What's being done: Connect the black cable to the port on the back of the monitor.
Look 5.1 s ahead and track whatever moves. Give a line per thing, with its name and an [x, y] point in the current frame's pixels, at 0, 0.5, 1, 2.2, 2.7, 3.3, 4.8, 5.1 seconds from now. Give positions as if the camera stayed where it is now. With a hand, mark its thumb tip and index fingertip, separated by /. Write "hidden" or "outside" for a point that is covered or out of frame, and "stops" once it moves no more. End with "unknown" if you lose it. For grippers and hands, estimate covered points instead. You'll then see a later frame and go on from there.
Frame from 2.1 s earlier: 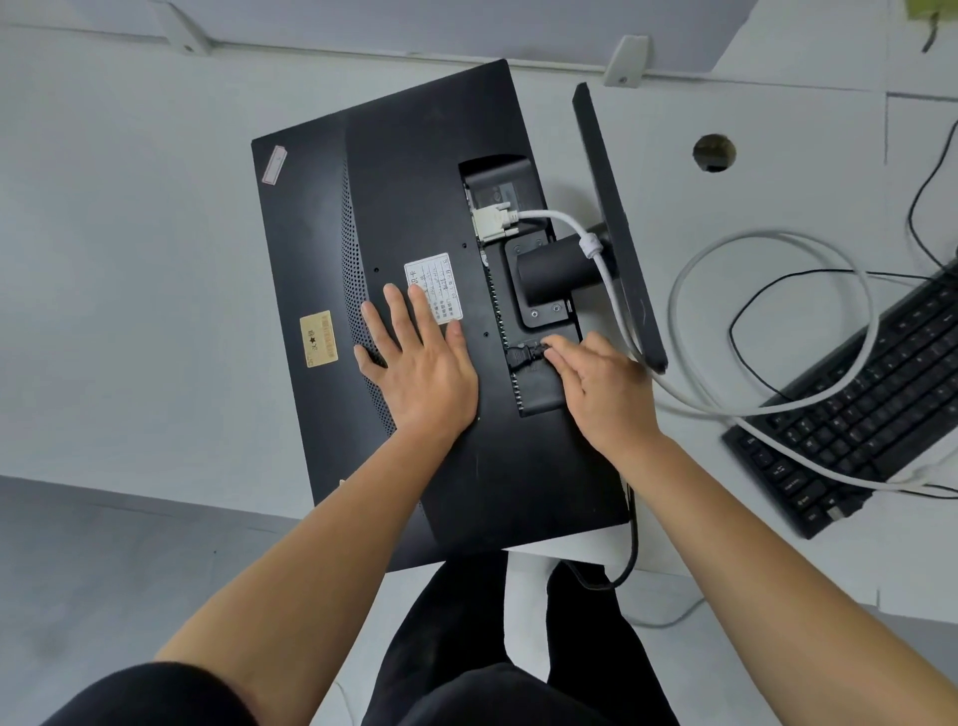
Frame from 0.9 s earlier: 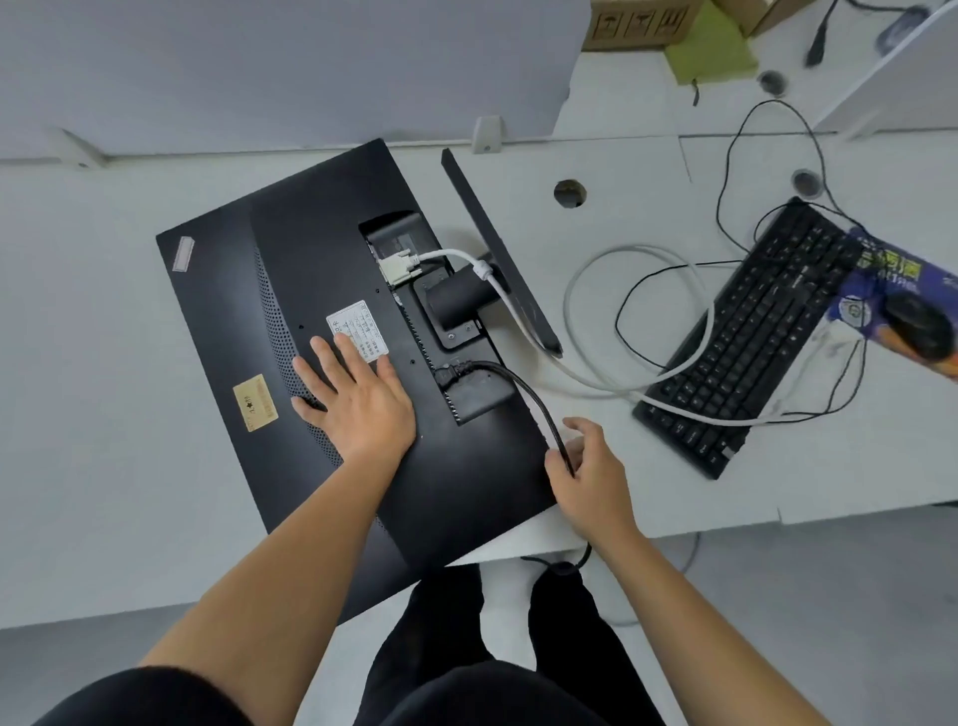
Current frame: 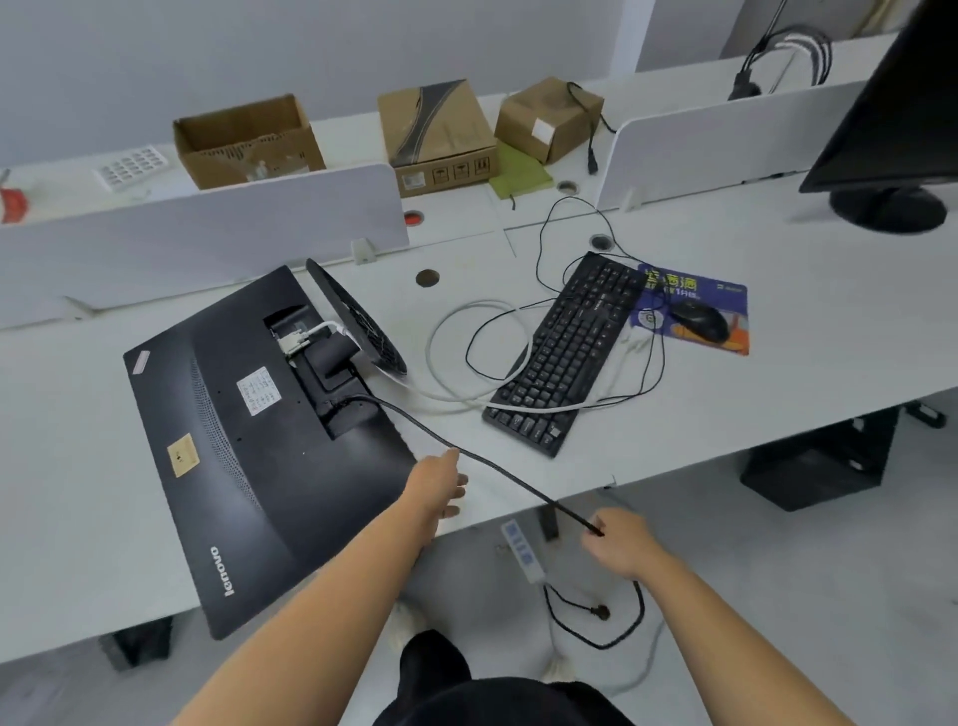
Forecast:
black power cable: [554, 504] [591, 433] [594, 125] [476, 113] [491, 189] [493, 231] [435, 272] [432, 283]
left hand: [451, 450]/[461, 464] [500, 372]/[521, 374] [439, 298]/[497, 312] [504, 85]/[525, 91] [453, 78]/[481, 91] [438, 269]/[446, 295] [415, 263]/[416, 266] [418, 290]/[400, 298]
right hand: [587, 535]/[595, 545] [671, 493]/[663, 492] [695, 206]/[702, 233] [613, 245]/[622, 284] [704, 189]/[696, 208] [555, 200]/[543, 198] [494, 290]/[490, 290] [514, 300]/[497, 279]

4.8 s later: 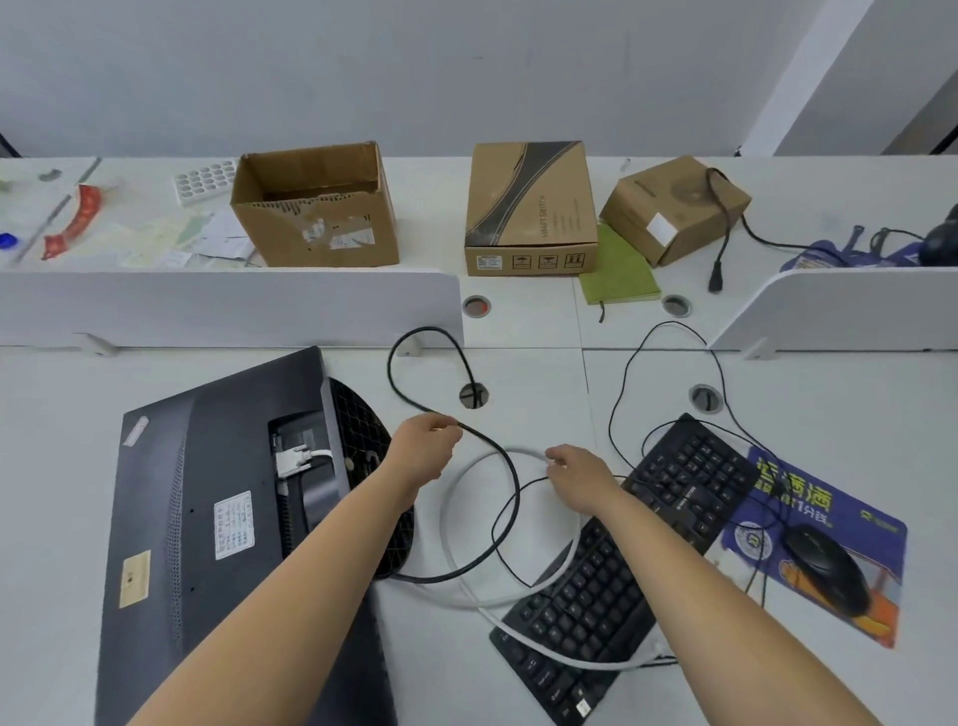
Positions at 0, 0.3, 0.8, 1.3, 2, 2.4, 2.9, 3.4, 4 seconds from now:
black power cable: [479, 436] [474, 434] [482, 441] [470, 498] [504, 507] [498, 491] [481, 484] [448, 493] [448, 493]
left hand: [455, 428]/[457, 421] [453, 447]/[433, 439] [434, 372]/[407, 343] [427, 391]/[439, 376] [487, 468]/[468, 471] [460, 382]/[457, 386] [487, 487]/[475, 499] [448, 395]/[433, 385] [343, 426]/[328, 437]
right hand: [552, 463]/[547, 450] [575, 467]/[562, 426] [576, 470]/[558, 422] [578, 471]/[559, 422] [579, 473]/[558, 423] [576, 472]/[561, 423] [577, 472]/[560, 423] [577, 472]/[561, 423] [444, 553]/[441, 533]

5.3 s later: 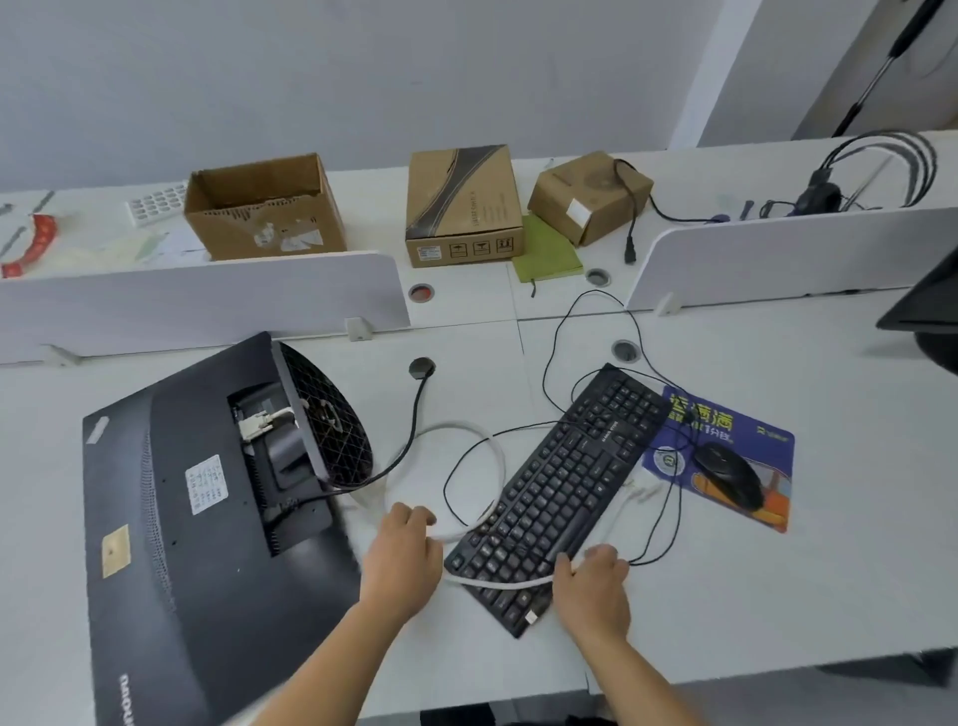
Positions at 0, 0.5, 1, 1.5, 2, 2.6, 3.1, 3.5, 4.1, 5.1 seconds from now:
white video cable: [452, 425] [459, 430] [473, 504] [475, 524] [550, 443] [497, 413] [462, 479] [455, 462] [419, 405] [422, 420]
left hand: [428, 533]/[430, 513] [458, 599]/[470, 579] [457, 525]/[448, 528] [415, 531]/[410, 499] [478, 503]/[469, 486] [353, 414]/[359, 417] [359, 434]/[365, 430] [356, 429]/[360, 426] [354, 426]/[359, 425] [359, 415]/[361, 414]
right hand: [563, 554]/[585, 556] [584, 571]/[577, 579] [594, 415]/[579, 423] [657, 323]/[631, 305] [937, 250]/[912, 223] [742, 199]/[708, 190] [460, 333]/[456, 352] [448, 338]/[457, 351] [449, 311]/[441, 323] [462, 425]/[463, 432]

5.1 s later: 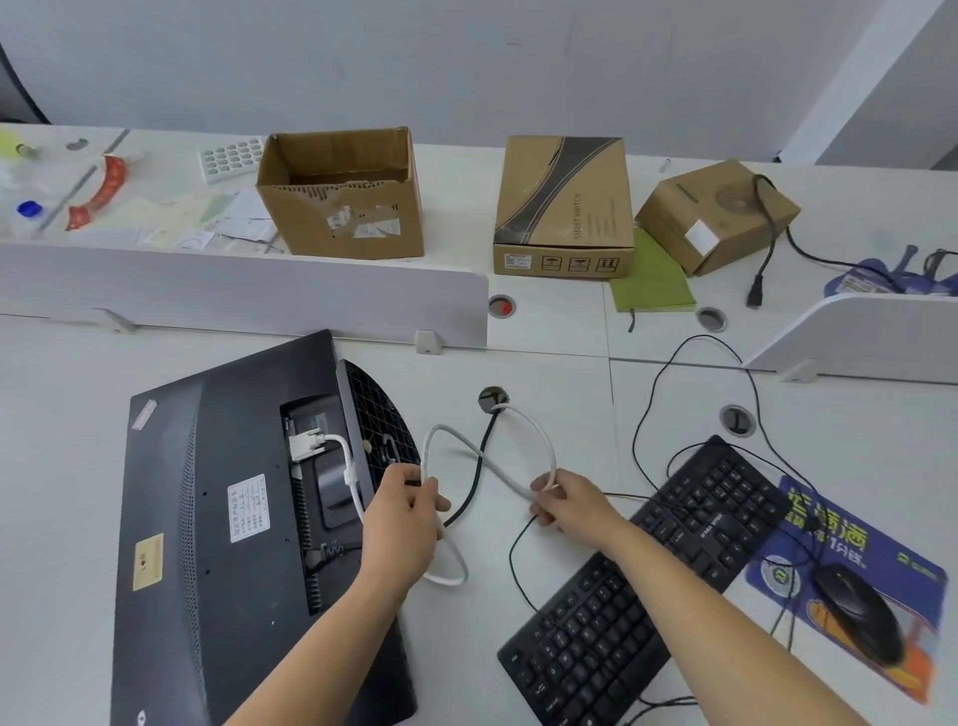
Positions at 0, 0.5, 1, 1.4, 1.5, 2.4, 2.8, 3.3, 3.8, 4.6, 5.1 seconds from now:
white video cable: [482, 457] [474, 481] [466, 493] [473, 489] [467, 460] [506, 438] [530, 445] [455, 512] [500, 479] [491, 409] [473, 462]
left hand: [427, 478]/[428, 473] [427, 487]/[432, 489] [433, 504]/[427, 527] [437, 484]/[431, 506] [434, 480]/[428, 501] [482, 446]/[487, 458] [496, 439]/[509, 428] [498, 419]/[497, 444] [502, 389]/[481, 389] [492, 414]/[490, 404] [466, 471]/[463, 446]
right hand: [536, 490]/[535, 496] [537, 414]/[554, 403] [528, 398]/[533, 380] [520, 467]/[514, 479] [515, 429]/[506, 437] [558, 450]/[583, 417] [558, 448]/[583, 416] [558, 449]/[583, 418] [557, 449]/[582, 417] [558, 449]/[583, 417] [560, 476]/[569, 439]

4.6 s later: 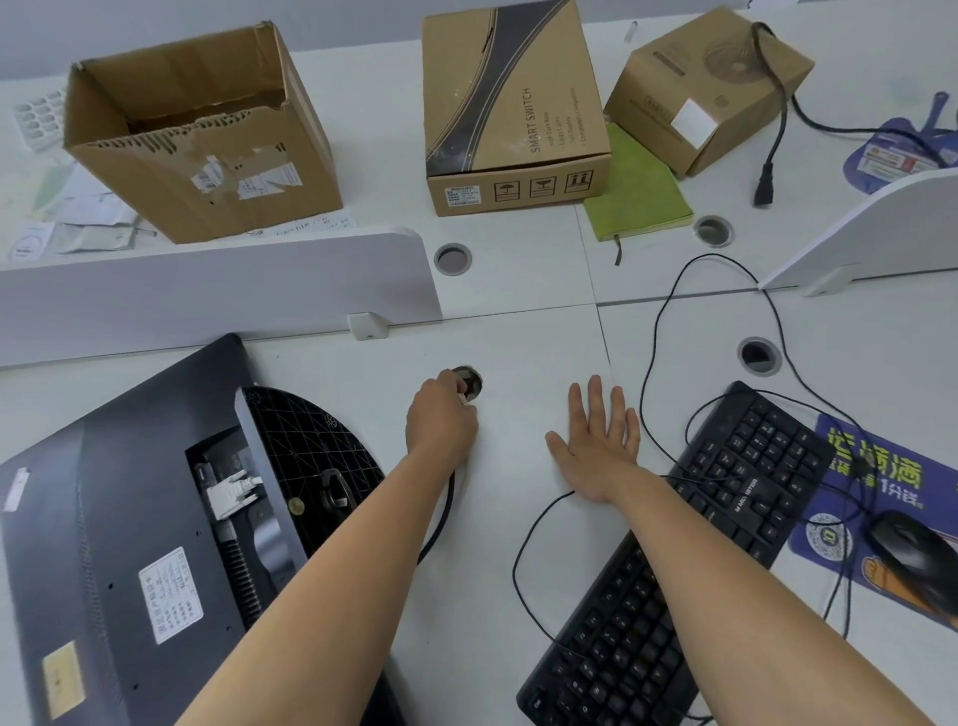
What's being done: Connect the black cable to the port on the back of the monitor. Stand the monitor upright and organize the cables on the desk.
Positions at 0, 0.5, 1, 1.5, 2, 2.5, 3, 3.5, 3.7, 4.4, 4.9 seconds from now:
black Lenovo monitor: [180, 591] [180, 591] [180, 591] [249, 592] [274, 591] [298, 566] [151, 485] [184, 379] [197, 338] [250, 285] [233, 284]
white video cable: [463, 392] [452, 461] [452, 461] [452, 461] [452, 461] [452, 461] hidden hidden hidden hidden hidden
left hand: [463, 406]/[460, 392] [433, 527]/[424, 490] outside outside/[106, 720] [51, 721]/outside outside outside outside outside outside outside
right hand: [552, 433]/[576, 387] [559, 468]/[562, 417] outside outside outside outside/[493, 717] [423, 725]/[401, 720] unknown

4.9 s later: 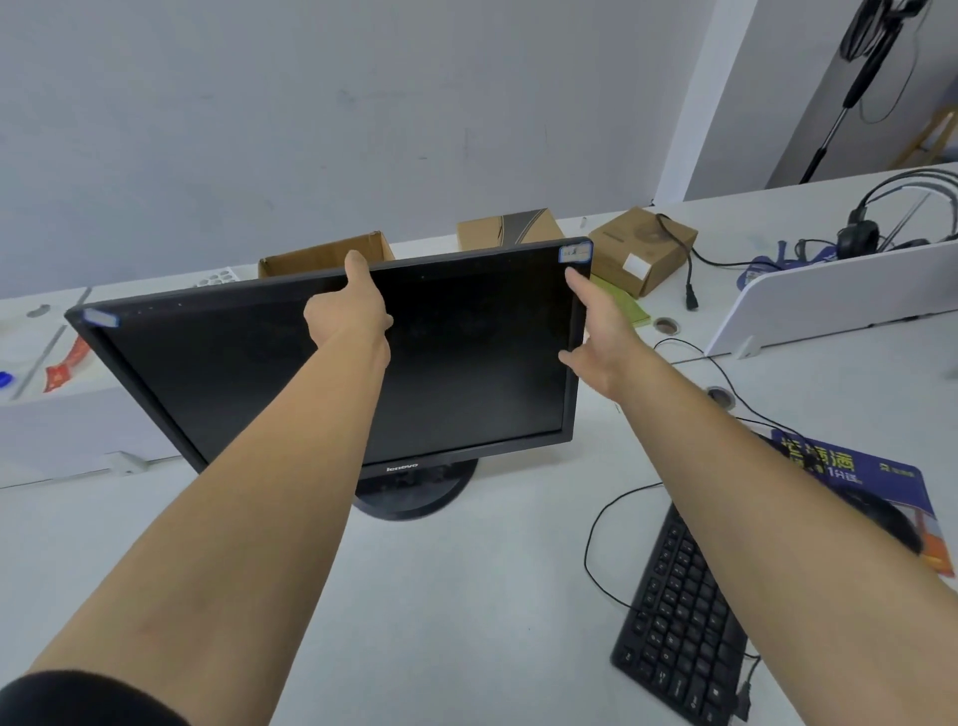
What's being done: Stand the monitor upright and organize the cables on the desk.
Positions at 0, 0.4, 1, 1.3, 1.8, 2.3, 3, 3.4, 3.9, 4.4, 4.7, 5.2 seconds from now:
black wired keyboard: [696, 591] [696, 591] [696, 591] [696, 591] [696, 591] [696, 591] [711, 559] [696, 507] [733, 431] [709, 530] [708, 537] [767, 578]
left hand: [354, 253]/[357, 290] [443, 452]/[439, 494] [718, 554]/[712, 634] [746, 619]/[726, 641] [798, 693]/outside outside [657, 598]/[642, 631] [624, 557]/[639, 567] [651, 419]/[676, 431] [604, 569]/[636, 582] [608, 578]/[631, 598] [699, 556]/[682, 581]
right hand: [565, 274]/[560, 281] [580, 493]/[573, 494] [866, 633]/[848, 624] [889, 653]/[873, 657] [941, 713]/[919, 714] outside [785, 614]/[776, 620] [752, 516]/[741, 532] [802, 440]/[802, 441] [769, 581]/[752, 580] [777, 612]/[758, 616] [843, 611]/[820, 605]

